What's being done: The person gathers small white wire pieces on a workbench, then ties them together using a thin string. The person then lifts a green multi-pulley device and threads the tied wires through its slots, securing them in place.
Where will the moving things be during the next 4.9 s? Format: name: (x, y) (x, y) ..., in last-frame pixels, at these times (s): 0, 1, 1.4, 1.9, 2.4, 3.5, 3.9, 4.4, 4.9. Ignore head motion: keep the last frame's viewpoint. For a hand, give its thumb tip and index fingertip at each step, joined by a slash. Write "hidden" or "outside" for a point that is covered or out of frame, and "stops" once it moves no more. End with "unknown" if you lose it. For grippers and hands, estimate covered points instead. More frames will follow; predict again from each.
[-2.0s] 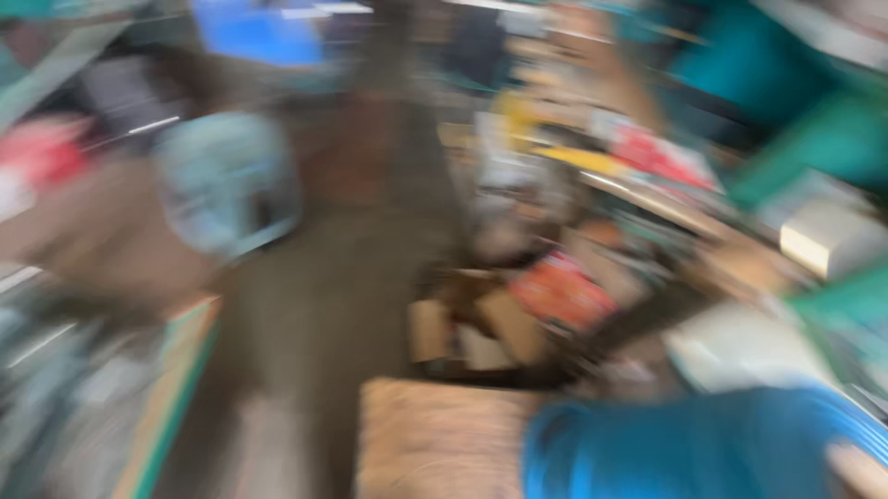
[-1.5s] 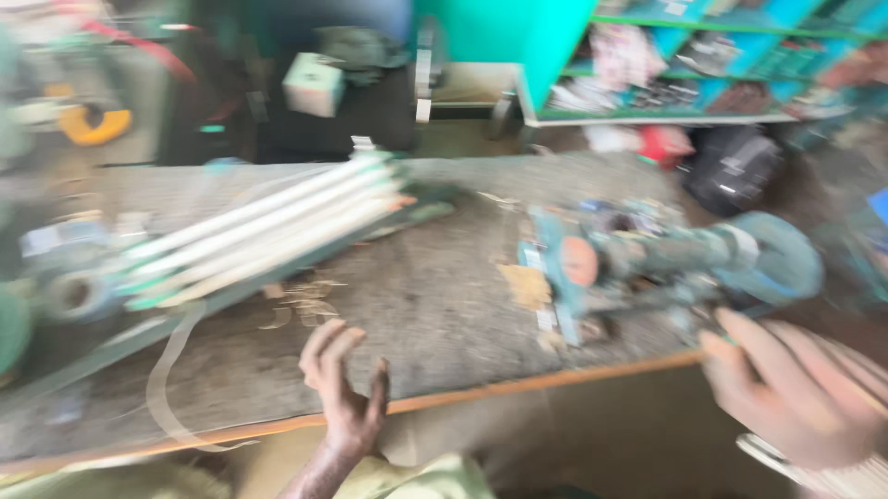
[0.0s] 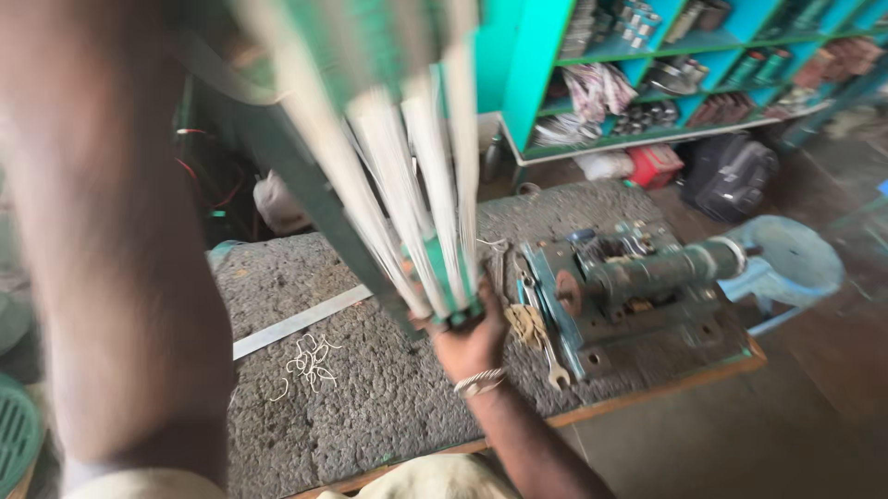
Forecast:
green multi-pulley winding form with white wire coils: (388, 152) (340, 164) (322, 166) (374, 186) (348, 183) (388, 186) (388, 188) (421, 163) (443, 168)
bunch of small white wire pieces: (308, 363) (308, 363) (308, 363) hidden hidden (440, 338) (429, 341) stops
left hand: (197, 59)/(165, 44) (205, 186)/(187, 153) (322, 239)/(361, 239) (373, 240)/(381, 274) (350, 226)/(366, 265) (371, 252)/(385, 285) (366, 252)/(382, 284) (389, 269)/(398, 290) (406, 266)/(418, 289)
right hand: (490, 285)/(461, 262) (418, 28)/(430, 4) (398, 76)/(422, 17) (302, 365)/(309, 354) (359, 369)/(362, 365) (484, 345)/(489, 341) (492, 345)/(492, 340) (418, 289)/(421, 289) (399, 276)/(394, 276)

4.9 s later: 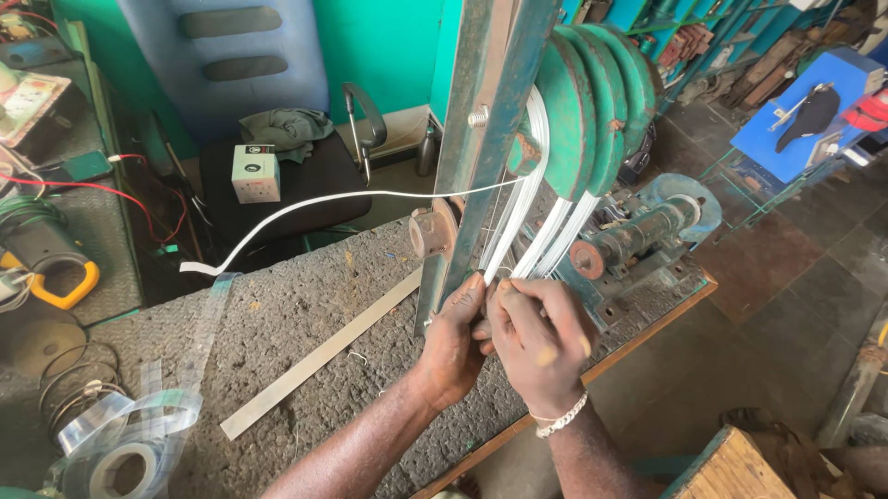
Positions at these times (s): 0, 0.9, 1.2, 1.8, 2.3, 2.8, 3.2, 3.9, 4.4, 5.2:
green multi-pulley winding form with white wire coils: (534, 173) (541, 182) (538, 178) (545, 176) (533, 178) (524, 179) (498, 177) (513, 178) (497, 191) (498, 179)
short curved white wire tie: hidden hidden hidden hidden hidden (389, 394) (389, 394) (389, 394) (443, 356) (522, 300)
left hand: (477, 278)/(498, 299) (474, 288)/(498, 296) (485, 288)/(496, 303) (489, 282)/(512, 293) (478, 286)/(499, 306) (479, 283)/(498, 295) (488, 338)/(462, 284) (491, 288)/(506, 317) (479, 289)/(500, 321) (473, 291)/(502, 320)
right hand: (501, 288)/(503, 289) (486, 307)/(492, 305) (479, 305)/(487, 297) (486, 273)/(491, 261) (498, 303)/(494, 290) (481, 276)/(495, 290) (640, 135)/(633, 50) (478, 371)/(476, 363) (426, 391)/(426, 389) (535, 313)/(543, 319)

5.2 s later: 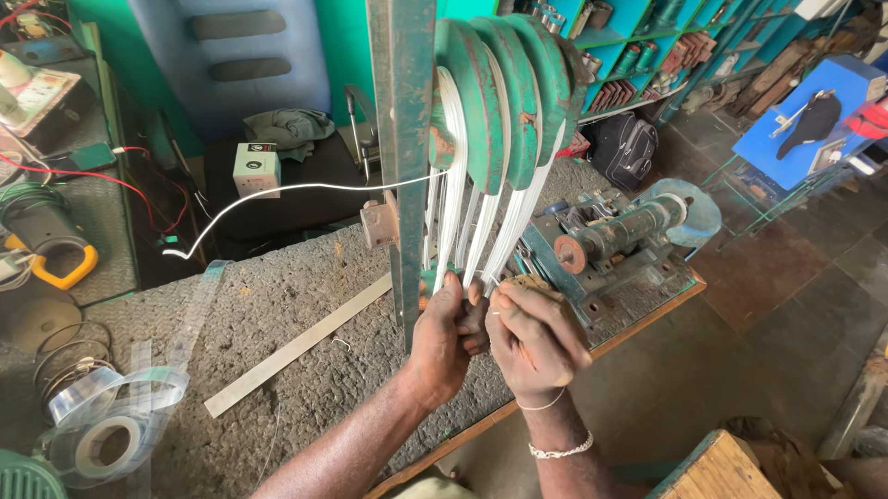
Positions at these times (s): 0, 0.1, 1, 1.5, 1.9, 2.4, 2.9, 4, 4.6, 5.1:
green multi-pulley winding form with white wire coils: (472, 166) (479, 170) (484, 176) (497, 172) (489, 179) (486, 176) (445, 172) (490, 193) (472, 189) (499, 194)
short bent white wire tie: (341, 341) (341, 341) (341, 341) (341, 341) (341, 341) (341, 341) (341, 341) (333, 342) (522, 282) (501, 295)
short curved white wire tie: (490, 283) (480, 306) hidden hidden (486, 295) hidden hidden hidden hidden hidden
left hand: (447, 275)/(475, 304) (451, 275)/(475, 304) (470, 292)/(488, 305) (483, 304)/(496, 301) (470, 292)/(485, 311) (488, 303)/(486, 301) (511, 347)/(456, 278) (473, 295)/(488, 318) (472, 290)/(492, 316) (485, 292)/(500, 321)
right hand: (497, 292)/(501, 297) (490, 291)/(497, 293) (473, 303)/(478, 286) (474, 271)/(481, 253) (487, 298)/(482, 290) (464, 276)/(485, 299) (504, 143)/(517, 18) (341, 347)/(340, 348) (526, 289)/(539, 288) (517, 290)/(522, 290)

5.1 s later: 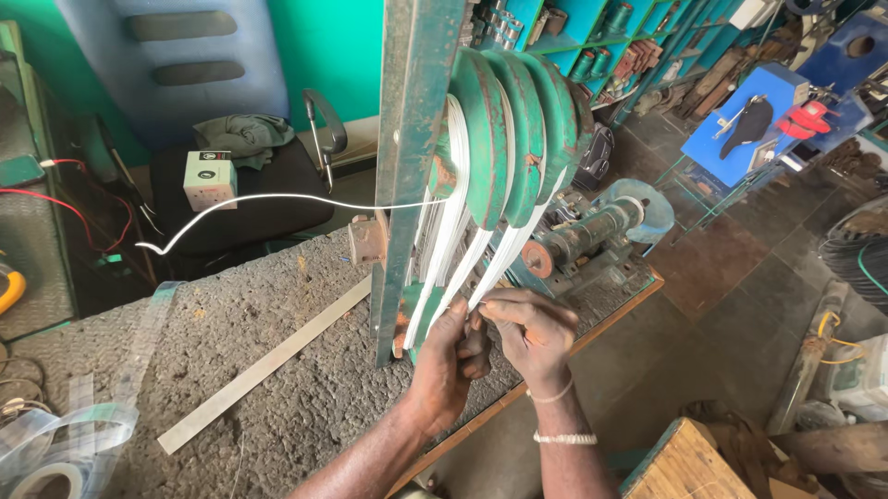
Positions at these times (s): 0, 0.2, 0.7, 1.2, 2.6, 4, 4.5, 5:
green multi-pulley winding form with white wire coils: (465, 201) (461, 198) (460, 204) (470, 205) (423, 197) (439, 209) (443, 210) (438, 200)
left hand: (455, 301)/(471, 331) (461, 305)/(472, 327) (465, 319)/(480, 328) (465, 316)/(479, 324) (457, 307)/(480, 321) (481, 323)/(489, 335) (474, 322)/(493, 323) (473, 320)/(490, 325)
right hand: (488, 299)/(494, 300) (493, 302)/(495, 303) (478, 328)/(474, 315) (465, 303)/(467, 298) (477, 340)/(477, 342) (470, 332)/(473, 327) (476, 298)/(466, 284) (454, 391)/(478, 312)

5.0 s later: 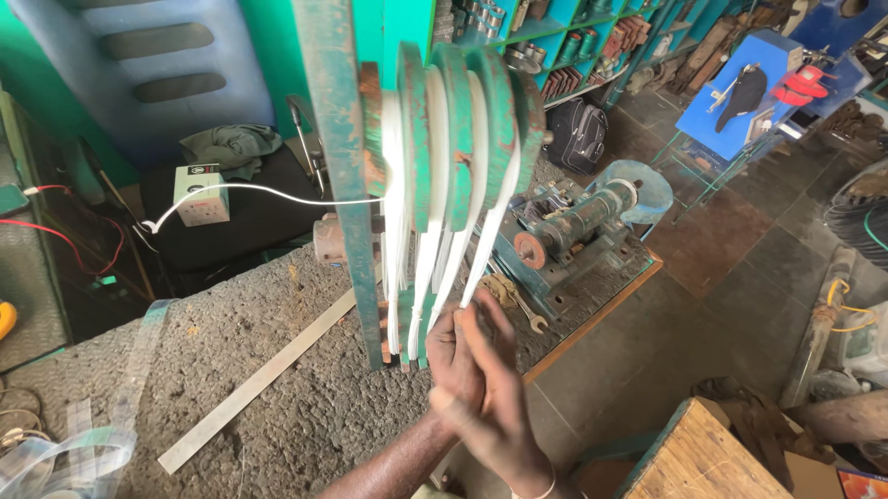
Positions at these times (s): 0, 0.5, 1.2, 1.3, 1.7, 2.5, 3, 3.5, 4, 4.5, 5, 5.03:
green multi-pulley winding form with white wire coils: (423, 201) (449, 211) (382, 218) (408, 204) (438, 170) (445, 175) (424, 180) (440, 183) (446, 180) (453, 180) (452, 172) (452, 173)
left hand: (466, 319)/(484, 323) (453, 318)/(473, 351) (305, 294)/(327, 325) (317, 276)/(332, 310) (355, 259)/(343, 233) (432, 283)/(446, 295) (420, 286)/(436, 304) (424, 287)/(441, 304) (429, 291)/(449, 308) (427, 284)/(447, 313) (430, 285)/(447, 302) (432, 286)/(448, 303)
right hand: (445, 391)/(468, 310) (547, 168)/(510, 142) (438, 156)/(397, 155) (484, 158)/(444, 143) (524, 142)/(523, 115) (555, 240)/(555, 230) (467, 352)/(476, 346) (488, 324)/(486, 322) (491, 301)/(497, 296) (458, 302)/(459, 298) stops

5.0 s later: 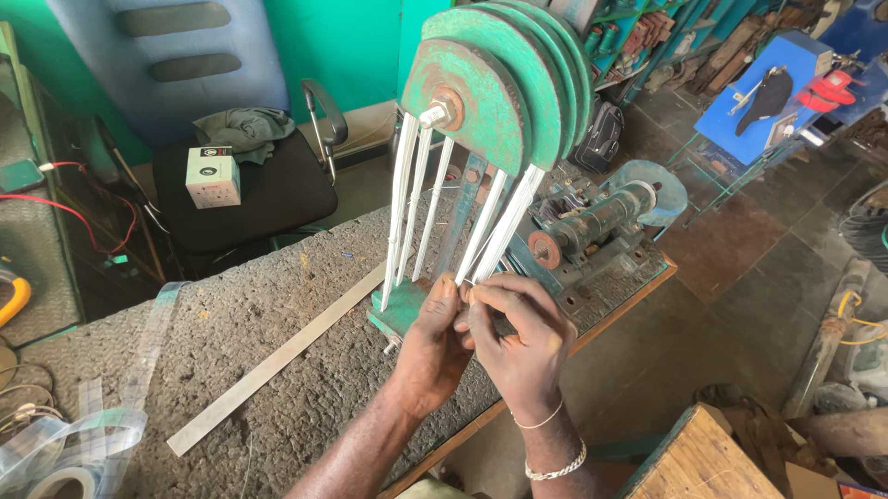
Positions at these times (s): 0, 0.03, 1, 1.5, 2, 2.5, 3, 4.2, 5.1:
green multi-pulley winding form with white wire coils: (476, 166) (476, 166) (474, 179) (473, 186) (452, 184) (423, 201) (441, 183) (438, 203) (455, 196)
left hand: (448, 282)/(466, 300) (450, 283)/(466, 301) (468, 303)/(480, 296) (457, 301)/(474, 315) (488, 375)/(452, 323) (451, 297)/(468, 312) (457, 287)/(476, 306) (459, 299)/(475, 312) (462, 291)/(478, 315)
right hand: (482, 297)/(483, 288) (479, 298)/(482, 291) (458, 284)/(457, 276) (474, 300)/(485, 305) (503, 183)/(481, 156) (488, 299)/(485, 293) (485, 318)/(482, 315) (488, 297)/(488, 302) (492, 290)/(497, 289)

